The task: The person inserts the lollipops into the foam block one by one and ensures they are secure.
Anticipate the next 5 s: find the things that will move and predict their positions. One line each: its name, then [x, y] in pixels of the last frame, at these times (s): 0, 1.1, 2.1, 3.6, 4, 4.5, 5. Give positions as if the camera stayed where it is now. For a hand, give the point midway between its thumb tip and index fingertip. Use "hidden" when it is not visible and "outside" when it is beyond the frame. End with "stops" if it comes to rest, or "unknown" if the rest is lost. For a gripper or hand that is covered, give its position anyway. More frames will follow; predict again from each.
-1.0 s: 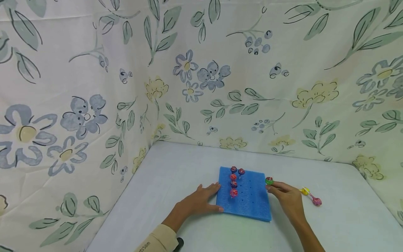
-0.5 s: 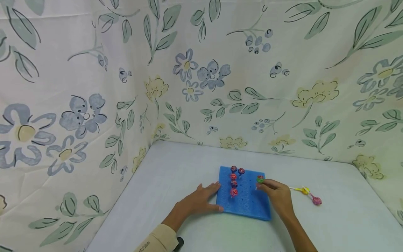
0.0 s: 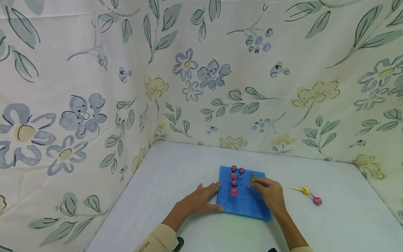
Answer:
green and red lollipop: [254, 178] [245, 177] stops
right hand: [252, 182] [243, 181] [244, 183] [271, 184] [282, 186] [293, 188] [303, 190]

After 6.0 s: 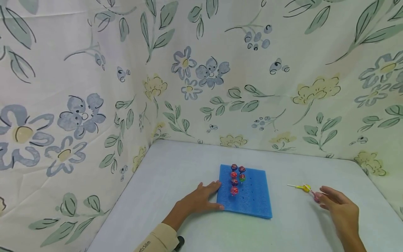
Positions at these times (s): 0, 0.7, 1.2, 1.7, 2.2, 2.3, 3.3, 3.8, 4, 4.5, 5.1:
pink lollipop: [317, 198] [317, 198] [318, 199] [318, 191] [313, 189] [312, 188] [293, 186] [284, 185] [282, 184] [270, 185] [259, 182]
right hand: [319, 191] [323, 195] [321, 198] [319, 190] [311, 185] [309, 184] [291, 185] [283, 186] [279, 185] [269, 185] [257, 183]

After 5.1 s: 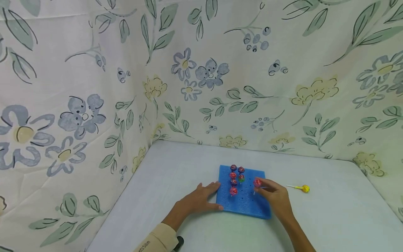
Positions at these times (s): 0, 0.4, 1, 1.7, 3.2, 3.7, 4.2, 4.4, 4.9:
pink lollipop: [258, 183] [252, 181] [247, 182] [245, 183] stops
right hand: [256, 184] [250, 182] [246, 182] [244, 184] [265, 184] [282, 184] [296, 184] [301, 185] [307, 187]

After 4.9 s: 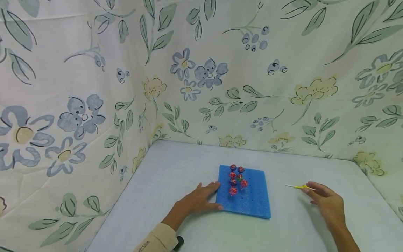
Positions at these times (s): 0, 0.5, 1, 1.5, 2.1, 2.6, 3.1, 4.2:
yellow lollipop: [305, 188] [305, 188] [305, 188] [305, 188] [306, 189] [303, 188] [295, 186] [276, 188]
right hand: [306, 187] [309, 186] [308, 187] [307, 189] [306, 189] [298, 187] [293, 186] [273, 193]

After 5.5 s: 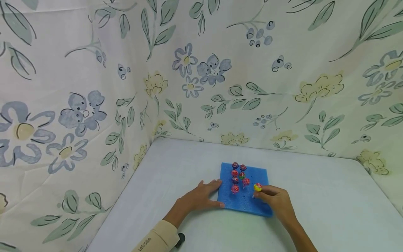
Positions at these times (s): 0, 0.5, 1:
yellow lollipop: [258, 187] [253, 187] [249, 187]
right hand: [255, 192] [250, 193] [246, 193]

